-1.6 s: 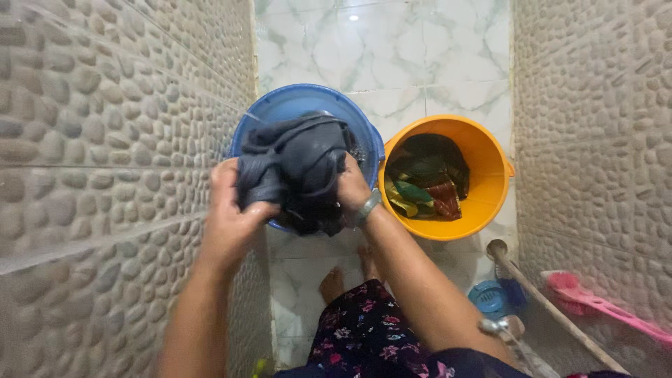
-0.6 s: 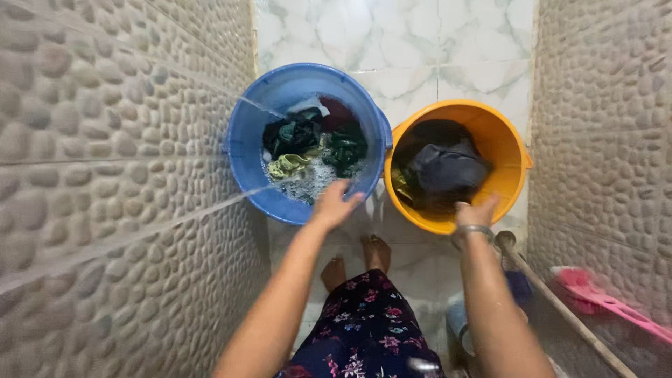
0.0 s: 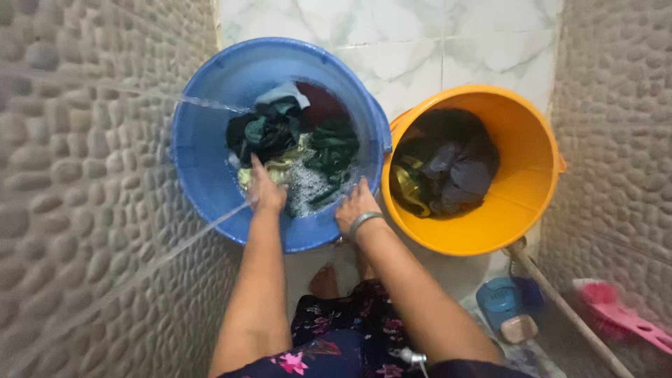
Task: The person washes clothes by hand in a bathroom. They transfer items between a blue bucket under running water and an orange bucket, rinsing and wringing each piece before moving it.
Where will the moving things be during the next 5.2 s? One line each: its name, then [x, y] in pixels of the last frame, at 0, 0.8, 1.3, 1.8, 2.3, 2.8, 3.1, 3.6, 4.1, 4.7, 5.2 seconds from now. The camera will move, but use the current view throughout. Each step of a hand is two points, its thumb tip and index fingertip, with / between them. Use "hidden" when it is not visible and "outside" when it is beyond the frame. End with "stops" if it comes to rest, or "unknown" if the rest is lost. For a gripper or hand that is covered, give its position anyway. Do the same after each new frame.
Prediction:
light green patterned garment: [271, 171] [303, 184] outside [309, 261] [282, 252] [286, 228] [408, 223] [446, 186] stops
dark green garment with gold trim: [331, 152] [331, 152] [331, 152] [331, 152] [331, 152] [331, 152] [331, 152] [331, 152] [331, 152] [335, 168] [249, 286]
left hand: [286, 187]/[256, 159] [295, 188]/[289, 191] unknown
right hand: [342, 216]/[344, 205] [337, 257]/[335, 206] [318, 185]/[316, 166] [296, 222]/[268, 209] [364, 239]/[291, 226] [307, 219]/[294, 213] [428, 232]/[425, 216] [355, 234]/[361, 186] [338, 210]/[351, 196] [341, 215]/[354, 202] [371, 203]/[359, 199]

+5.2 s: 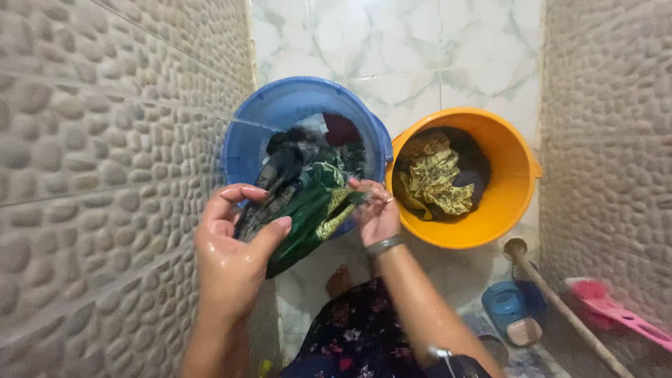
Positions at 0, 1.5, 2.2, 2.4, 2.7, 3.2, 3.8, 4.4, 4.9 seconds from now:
dark green garment with gold trim: [304, 208] [313, 263] [412, 240] [479, 223] [451, 165] stops
left hand: [286, 223]/[260, 194] [263, 205]/[282, 191] [376, 231]/[380, 208] [457, 229]/[450, 200] [390, 214]/[371, 184] [347, 142]/[329, 124] [326, 131]/[323, 126] [307, 128]/[294, 128] [314, 135]/[299, 120]
right hand: [371, 187]/[363, 185] [332, 266]/[291, 244] [447, 260]/[459, 220] [498, 235]/[502, 212] [436, 195]/[464, 167] [382, 127]/[397, 102] [382, 126]/[393, 104] [379, 130]/[390, 109] [377, 132]/[388, 110]

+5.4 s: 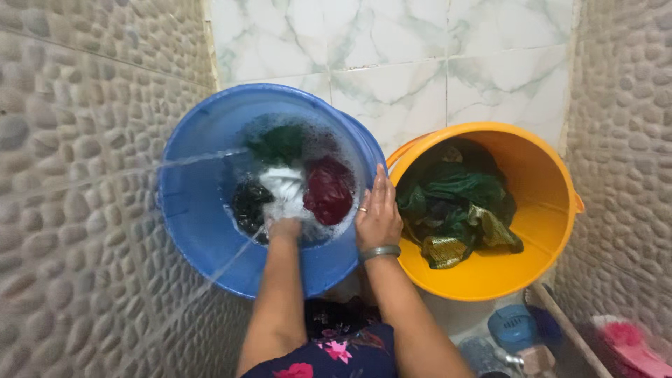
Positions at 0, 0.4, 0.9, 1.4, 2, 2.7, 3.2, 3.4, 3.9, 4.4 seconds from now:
white cloth: [284, 192] [292, 228] hidden [276, 314] [177, 345] [512, 268] [488, 211] stops
dark olive garment: [250, 206] [250, 206] [250, 206] [250, 206] [250, 206] [250, 206] [250, 206] [250, 206] [311, 226] [262, 359]
left hand: [294, 221]/[294, 213] [288, 238]/[283, 227] unknown
right hand: [367, 191]/[383, 164] [374, 196]/[393, 163] [286, 292]/[321, 231] [272, 328]/[265, 279] outside [503, 311]/[521, 281] [341, 296]/[344, 254] [340, 290]/[345, 253] [338, 287]/[345, 249] [332, 244]/[340, 227]

